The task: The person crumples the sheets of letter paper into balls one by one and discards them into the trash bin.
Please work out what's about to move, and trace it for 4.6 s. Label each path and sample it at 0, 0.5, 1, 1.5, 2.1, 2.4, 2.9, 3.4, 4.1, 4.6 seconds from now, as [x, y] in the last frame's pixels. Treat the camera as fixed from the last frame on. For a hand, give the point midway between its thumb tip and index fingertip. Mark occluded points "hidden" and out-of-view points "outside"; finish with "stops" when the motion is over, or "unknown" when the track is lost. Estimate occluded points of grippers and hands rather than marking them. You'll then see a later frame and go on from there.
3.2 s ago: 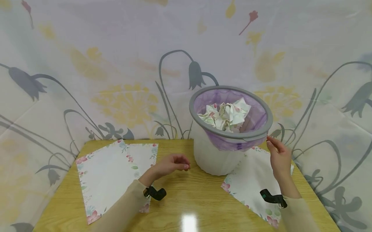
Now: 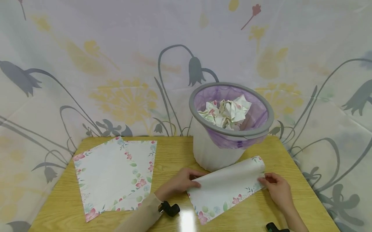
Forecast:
floral-bordered letter paper sheet: [226, 188] [214, 184] [209, 182] [209, 178] [204, 176] [202, 176] [198, 173] [194, 180] [195, 176] [192, 175]
left hand: [206, 180] [192, 173] [187, 174] [187, 174] [183, 168] [182, 166] [182, 162] [182, 166] [182, 171] [181, 172]
right hand: [261, 177] [247, 181] [242, 171] [239, 171] [236, 176] [233, 175] [227, 174] [221, 175] [221, 176] [213, 177]

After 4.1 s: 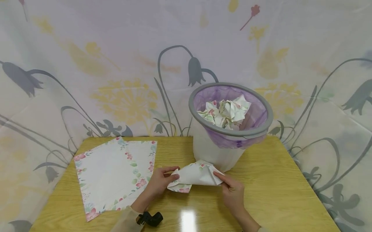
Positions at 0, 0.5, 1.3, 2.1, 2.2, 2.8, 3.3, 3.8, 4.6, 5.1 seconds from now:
floral-bordered letter paper sheet: [195, 176] [192, 175] [193, 174] [192, 185] [192, 184] [189, 178] [189, 178] [189, 178] [192, 177] [193, 175]
left hand: [182, 171] [181, 172] [180, 166] [194, 179] [195, 180] [192, 172] [193, 174] [190, 174] [192, 168] [192, 166]
right hand: [221, 176] [212, 177] [214, 172] [210, 174] [208, 173] [196, 176] [196, 174] [197, 176] [194, 176] [193, 175]

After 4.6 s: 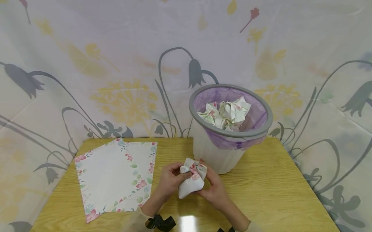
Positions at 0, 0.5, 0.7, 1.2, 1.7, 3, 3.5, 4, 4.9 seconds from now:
floral-bordered letter paper sheet: [192, 178] [193, 176] [193, 176] [194, 177] [198, 172] [198, 173] [199, 173] [197, 177] [198, 180]
left hand: [193, 170] [192, 167] [192, 167] [193, 169] [195, 179] [192, 177] [193, 177] [194, 177] [195, 181]
right hand: [194, 177] [193, 176] [195, 177] [196, 176] [201, 174] [197, 167] [197, 167] [195, 171] [205, 172]

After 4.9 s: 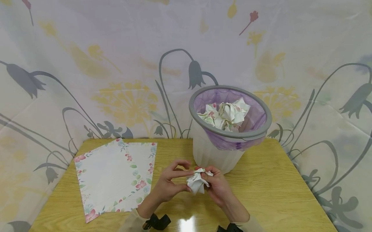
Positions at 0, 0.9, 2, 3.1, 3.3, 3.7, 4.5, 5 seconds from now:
floral-bordered letter paper sheet: [198, 180] [194, 178] [194, 186] [194, 175] [190, 175] [188, 173] [190, 175] [192, 172]
left hand: [194, 181] [192, 173] [192, 177] [196, 180] [195, 177] [189, 172] stops
right hand: [204, 172] [197, 170] [198, 179] [202, 170] [199, 172] [194, 173] [190, 176] [194, 172]

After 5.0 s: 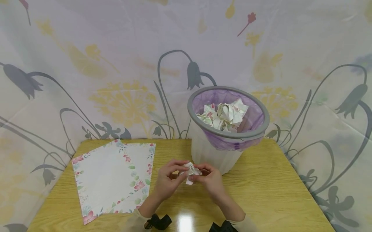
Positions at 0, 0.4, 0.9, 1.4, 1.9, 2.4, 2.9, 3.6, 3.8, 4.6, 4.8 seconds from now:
floral-bordered letter paper sheet: [191, 172] [189, 179] [191, 178] [191, 177] [192, 177] [184, 173] [172, 164] [160, 140] [164, 133] [177, 112] [181, 108]
left hand: [190, 172] [192, 181] [193, 181] [193, 179] [192, 179] [186, 176] [174, 165] [163, 141] [165, 135] [177, 113] [182, 109]
right hand: [192, 172] [193, 175] [193, 177] [193, 174] [201, 170] [236, 160] [272, 132] [266, 117] stops

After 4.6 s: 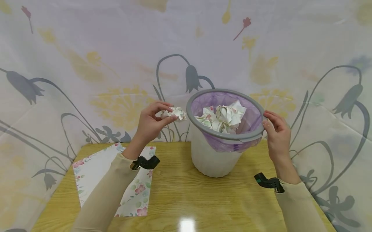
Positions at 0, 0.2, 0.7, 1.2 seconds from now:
floral-bordered letter paper sheet: [176, 114] [180, 110] [196, 104] [209, 96]
left hand: [176, 115] [181, 111] [201, 106] [216, 99]

